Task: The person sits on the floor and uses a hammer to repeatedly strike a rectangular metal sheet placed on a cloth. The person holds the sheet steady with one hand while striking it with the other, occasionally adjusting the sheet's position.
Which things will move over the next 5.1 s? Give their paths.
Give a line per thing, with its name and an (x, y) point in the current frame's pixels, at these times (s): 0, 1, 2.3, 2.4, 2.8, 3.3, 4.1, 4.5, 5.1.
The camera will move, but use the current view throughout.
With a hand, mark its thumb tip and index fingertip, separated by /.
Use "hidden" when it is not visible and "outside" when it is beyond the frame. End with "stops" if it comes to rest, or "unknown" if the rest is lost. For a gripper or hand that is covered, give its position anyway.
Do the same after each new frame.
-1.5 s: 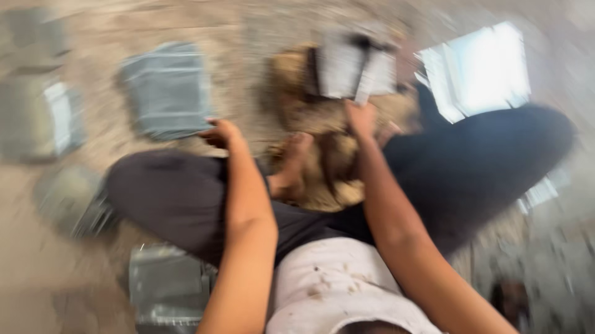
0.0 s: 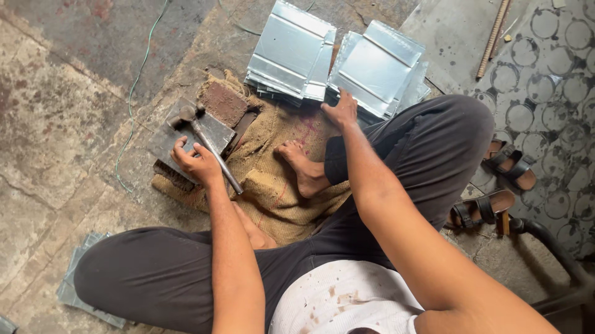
metal hammer: (208, 145) (208, 145) (233, 118) (235, 105) (240, 128) (207, 114) (217, 113) (238, 143) (239, 144)
ridged rectangular metal sheet: (376, 68) (318, 54) (179, 157) (179, 153) (203, 150) (201, 155) (189, 152) (190, 151) (187, 142)
left hand: (194, 146)/(183, 139) (198, 152)/(194, 151) (163, 174)/(148, 191) (172, 171)/(155, 189) (192, 163)/(167, 181) (193, 168)/(180, 187) (181, 162)/(175, 183) (179, 163)/(173, 182) (181, 158)/(166, 177)
right hand: (325, 107)/(344, 87) (314, 78)/(314, 77) (243, 134)/(252, 135) (256, 133)/(265, 130) (257, 140)/(259, 122) (231, 125)/(223, 103) (249, 131)/(248, 114) (260, 147)/(256, 132) (268, 150)/(278, 166)

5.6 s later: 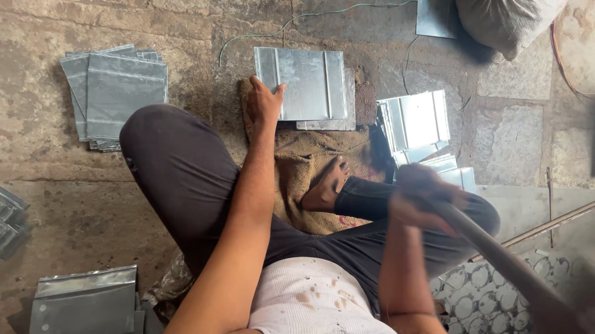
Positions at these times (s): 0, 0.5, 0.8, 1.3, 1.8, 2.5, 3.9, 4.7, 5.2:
metal hammer: (497, 255) (523, 142) (434, 185) (559, 201) (364, 119) (357, 135) (368, 122) (348, 126) (551, 177)
ridged rectangular metal sheet: (300, 84) (300, 82) (302, 85) (301, 87) (301, 84) (302, 94) (303, 93) (308, 98) (309, 105)
left hand: (283, 85)/(259, 83) (284, 84)/(256, 79) (286, 86)/(261, 83) (286, 88)/(261, 84) (288, 90)/(262, 85) (287, 90)/(260, 82) (287, 98)/(260, 89) (291, 102)/(266, 94) (292, 110)/(266, 98)
right hand: (470, 214)/(448, 191) (461, 172)/(432, 165) (403, 176)/(388, 168) (539, 208)/(503, 186) (363, 148)/(354, 161) (355, 152)/(347, 164) (363, 151)/(367, 149) (355, 148)/(348, 155) (507, 174)/(488, 148)

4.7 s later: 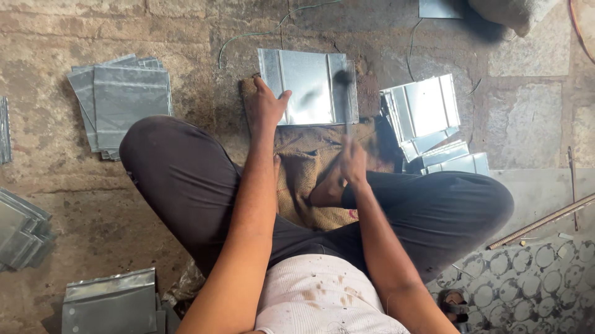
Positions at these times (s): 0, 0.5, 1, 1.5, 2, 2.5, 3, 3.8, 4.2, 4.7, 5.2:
metal hammer: (348, 113) (560, 156) (395, 77) (365, 101) (566, 137) (412, 72) (368, 94) (349, 94) (432, 68) (369, 101) (367, 111)
ridged rectangular metal sheet: (305, 87) (307, 94) (304, 95) (306, 90) (305, 97) (312, 97) (308, 94) (303, 100) (306, 99) (305, 98) (301, 93)
left hand: (288, 93)/(263, 86) (290, 101)/(262, 90) (288, 101)/(255, 87) (290, 96)/(261, 85) (289, 101)/(259, 87) (293, 107)/(259, 87) (292, 100)/(260, 80) (287, 104)/(257, 89) (288, 103)/(259, 89) (287, 100)/(258, 86) (282, 96)/(252, 82)
right hand: (356, 135)/(350, 143) (512, 155)/(492, 128) (395, 122)/(381, 135) (367, 126)/(370, 126) (540, 155)/(507, 118) (402, 118)/(392, 125) (371, 123)/(365, 120) (353, 116)/(348, 120) (410, 107)/(393, 118) (369, 128)/(361, 139) (367, 135)/(357, 141)

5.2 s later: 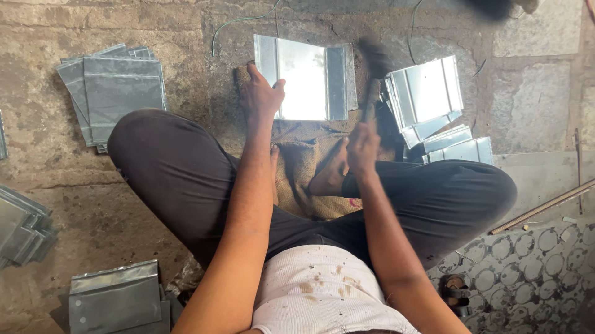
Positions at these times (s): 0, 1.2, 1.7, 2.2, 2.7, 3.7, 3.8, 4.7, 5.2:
metal hammer: (370, 97) (535, 102) (387, 69) (343, 113) (494, 167) (351, 135) (367, 116) (354, 139) (349, 134)
ridged rectangular metal sheet: (301, 79) (300, 74) (296, 73) (297, 72) (296, 68) (298, 79) (296, 67) (306, 44) (315, 55)
left hand: (281, 82)/(250, 68) (280, 74)/(253, 65) (277, 77)/(251, 68) (278, 73)/(251, 66) (277, 70)/(251, 63) (278, 72)/(247, 61) (277, 74)/(248, 66) (283, 66)/(262, 59) (269, 78)/(264, 73)
right hand: (369, 123)/(359, 130) (475, 142)/(440, 131) (387, 116)/(373, 132) (355, 135)/(349, 141) (425, 169)/(402, 157) (358, 153)/(347, 164) (371, 149)/(359, 159) (358, 151)/(345, 163) (354, 143)/(337, 154)

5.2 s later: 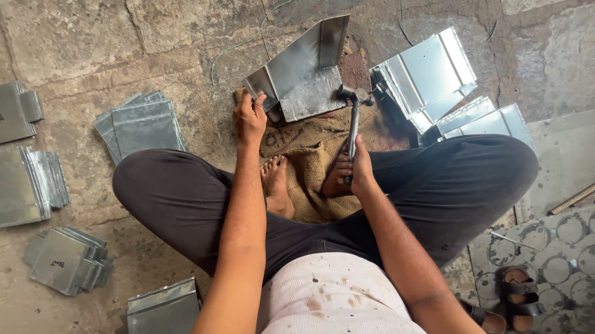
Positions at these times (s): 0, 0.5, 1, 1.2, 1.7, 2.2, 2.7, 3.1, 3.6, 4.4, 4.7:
metal hammer: (353, 128) (348, 121) (331, 121) (326, 120) (359, 112) (359, 124) (359, 126) (364, 127) (356, 97) (423, 45) (342, 82)
ridged rectangular metal sheet: (299, 61) (267, 84) (269, 78) (264, 70) (259, 65) (292, 66) (293, 65) (297, 78) (278, 93) (294, 92) (294, 93)
left hand: (261, 95)/(257, 91) (240, 103)/(228, 98) (250, 90)/(222, 84) (244, 84)/(219, 78) (241, 91)/(228, 91) (287, 108)/(279, 113) (292, 71)/(271, 15) (277, 73)/(242, 38) (255, 106)/(230, 100) (275, 105)/(252, 97) (274, 101)/(249, 92)
right hand: (360, 136)/(345, 151) (341, 147)/(341, 153) (339, 145)/(346, 136) (338, 144)/(344, 145) (353, 130)/(350, 140) (349, 138)/(351, 143) (347, 142)/(349, 149) (349, 142)/(351, 147) (354, 129)/(351, 136) (395, 103)/(381, 109) (358, 92)/(355, 107)

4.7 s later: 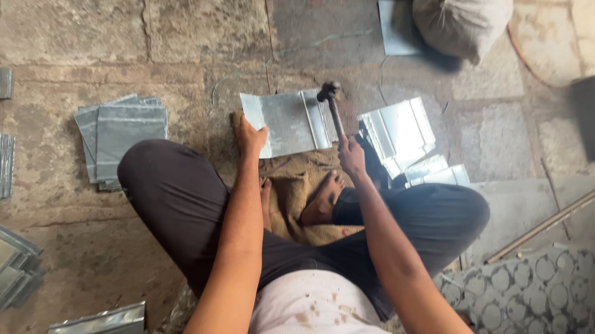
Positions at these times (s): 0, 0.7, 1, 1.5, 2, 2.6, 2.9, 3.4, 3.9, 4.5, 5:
metal hammer: (337, 121) (340, 122) (346, 121) (340, 131) (349, 139) (347, 136) (531, 241) (347, 135) (370, 162) (542, 244) (501, 130)
ridged rectangular metal sheet: (286, 123) (288, 111) (285, 108) (283, 111) (284, 108) (290, 108) (286, 105) (288, 103) (291, 107) stops
left hand: (267, 127)/(245, 115) (265, 119)/(242, 108) (264, 113)/(242, 103) (263, 116)/(242, 108) (267, 118)/(241, 107) (271, 113)/(247, 100) (268, 111)/(243, 97) (269, 110)/(246, 98) (270, 113)/(249, 103) stops
right hand: (349, 131)/(343, 144) (343, 142)/(340, 157) (346, 140)/(342, 152) (346, 149)/(343, 162) (351, 161)/(344, 176) (346, 163)/(342, 174) (517, 258)/(490, 205) (351, 166)/(346, 181) (371, 185)/(369, 178) (496, 225)/(468, 192) (470, 156)/(457, 145)

